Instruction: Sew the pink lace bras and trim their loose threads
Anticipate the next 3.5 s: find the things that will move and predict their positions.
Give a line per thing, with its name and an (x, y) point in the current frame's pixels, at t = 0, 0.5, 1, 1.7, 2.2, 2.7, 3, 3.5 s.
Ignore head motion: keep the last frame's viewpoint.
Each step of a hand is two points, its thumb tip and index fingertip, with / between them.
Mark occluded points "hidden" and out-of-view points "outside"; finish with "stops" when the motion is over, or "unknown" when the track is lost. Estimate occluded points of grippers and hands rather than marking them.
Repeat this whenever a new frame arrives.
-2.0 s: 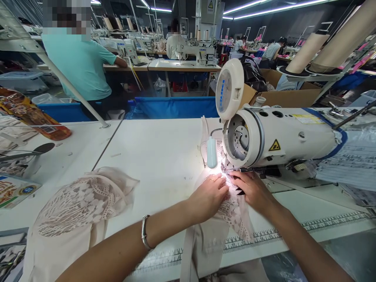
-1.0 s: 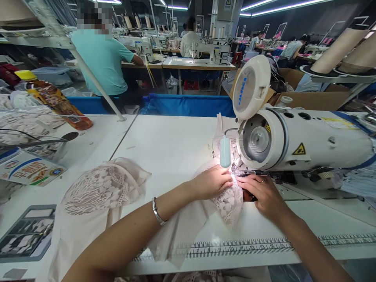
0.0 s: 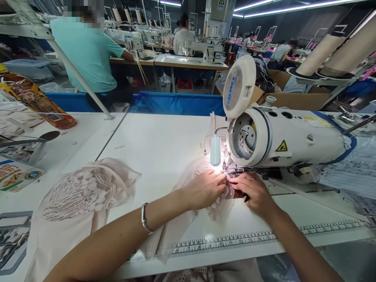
pink lace bra: (199, 196) (196, 190) (197, 183) (199, 180) (192, 185) (194, 181) (191, 178) (191, 179)
left hand: (220, 186)/(218, 192) (224, 185)/(219, 186) (220, 182)/(221, 186) (219, 182)/(221, 187) (219, 184)/(216, 189) (218, 185)/(217, 187) (222, 188)/(219, 184) (218, 185)/(223, 184)
right hand: (240, 185)/(232, 189) (241, 185)/(227, 181) (235, 185)/(224, 180) (233, 190)/(229, 195) (236, 189)/(226, 186) (244, 185)/(226, 180) (239, 185)/(227, 185) (242, 185)/(231, 187)

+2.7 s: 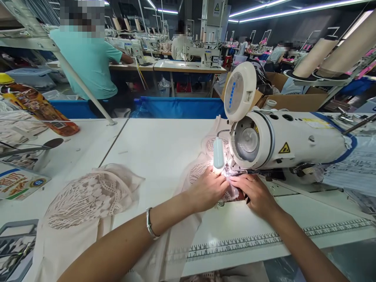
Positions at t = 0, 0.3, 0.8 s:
right hand: (247, 187)/(229, 183) (242, 187)/(231, 187) (245, 187)/(234, 189)

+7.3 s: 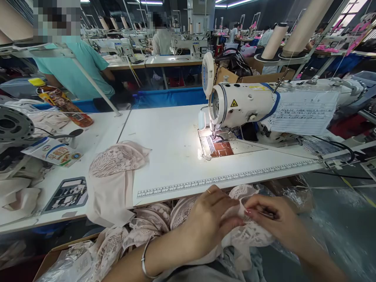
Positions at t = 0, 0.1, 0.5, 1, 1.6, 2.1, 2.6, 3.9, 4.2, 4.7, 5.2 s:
pink lace bra: (235, 231) (233, 228) (223, 225) (218, 220) (217, 218) (227, 228) (227, 229) (227, 231) (228, 227) (229, 230) (226, 227)
black thread snips: (266, 212) (260, 215) (250, 202) (279, 211) (274, 199) (272, 204) (269, 206) (280, 204) (277, 202) (279, 207) (285, 188)
left hand: (241, 216)/(240, 209) (237, 215)/(239, 209) (227, 207)/(224, 209) (211, 193)/(207, 191) (207, 190)/(204, 191) (244, 232)/(242, 209) (244, 206)/(232, 211) (242, 204)/(233, 210) (241, 203)/(231, 209) (243, 207)/(246, 194) (255, 194)/(246, 203)
right hand: (246, 208)/(249, 219) (237, 208)/(240, 218) (252, 199)/(239, 198) (261, 210)/(263, 217) (258, 190)/(255, 192) (253, 208)/(261, 216) (253, 201)/(250, 201) (260, 202)/(261, 205) (260, 193)/(266, 202) (259, 197)/(264, 196) (266, 180)/(262, 195)

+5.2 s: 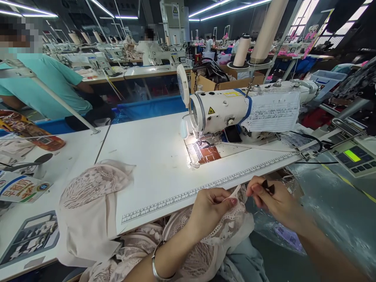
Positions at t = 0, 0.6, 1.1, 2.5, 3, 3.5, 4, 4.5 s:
pink lace bra: (217, 239) (218, 238) (218, 237) (215, 241) (216, 230) (207, 234) (201, 245) (201, 245)
black thread snips: (268, 187) (242, 194) (237, 198) (246, 196) (307, 201) (283, 184) (234, 213) (245, 203)
left hand: (241, 198)/(235, 209) (239, 198)/(239, 204) (241, 201)/(240, 209) (240, 196)/(229, 197) (205, 213)/(206, 212) (206, 213)/(197, 217) (218, 215)/(206, 210) (209, 219)/(197, 229)
right hand: (249, 182)/(249, 197) (242, 191)/(236, 197) (235, 196)/(238, 200) (233, 191)/(236, 199) (275, 190)/(274, 193) (264, 178)/(265, 182) (224, 201)/(222, 208) (231, 204)/(235, 211)

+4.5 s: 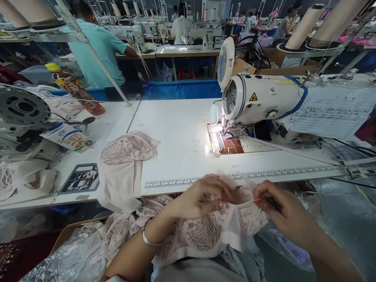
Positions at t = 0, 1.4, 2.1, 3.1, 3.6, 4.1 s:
pink lace bra: (223, 227) (218, 273) (205, 228) (192, 216) hidden hidden
pink lace bra: (125, 163) (125, 163) (125, 163) (132, 172) (165, 213) (235, 226)
black thread snips: (271, 203) (291, 231) (243, 170) (249, 167) (253, 165) (316, 211)
left hand: (231, 207)/(216, 212) (154, 274)/(150, 281) (214, 208)/(205, 198) (109, 141)/(112, 149) (179, 154)/(178, 172) (206, 190)/(205, 206)
right hand: (253, 199)/(257, 207) (246, 227)/(264, 228) (239, 170)/(236, 169) unknown

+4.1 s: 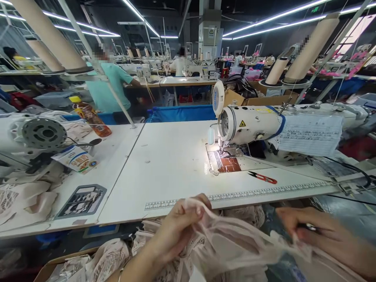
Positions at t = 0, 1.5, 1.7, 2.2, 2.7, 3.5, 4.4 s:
pink lace bra: (235, 247) (213, 259) (214, 258) (221, 257) (224, 259) (220, 256) (212, 257)
black thread snips: (310, 228) (233, 222) hidden hidden hidden hidden hidden
left hand: (206, 208)/(205, 225) (216, 216)/(223, 221) (218, 216)/(223, 222) (224, 227)/(229, 244) (226, 224)/(234, 234) (221, 208)/(219, 223) (221, 213)/(224, 209)
right hand: (280, 223)/(286, 232) (231, 219)/(212, 206) (228, 220)/(211, 207) (234, 204)/(246, 227) (230, 200)/(244, 226) (233, 208)/(229, 217) (235, 203)/(240, 218)

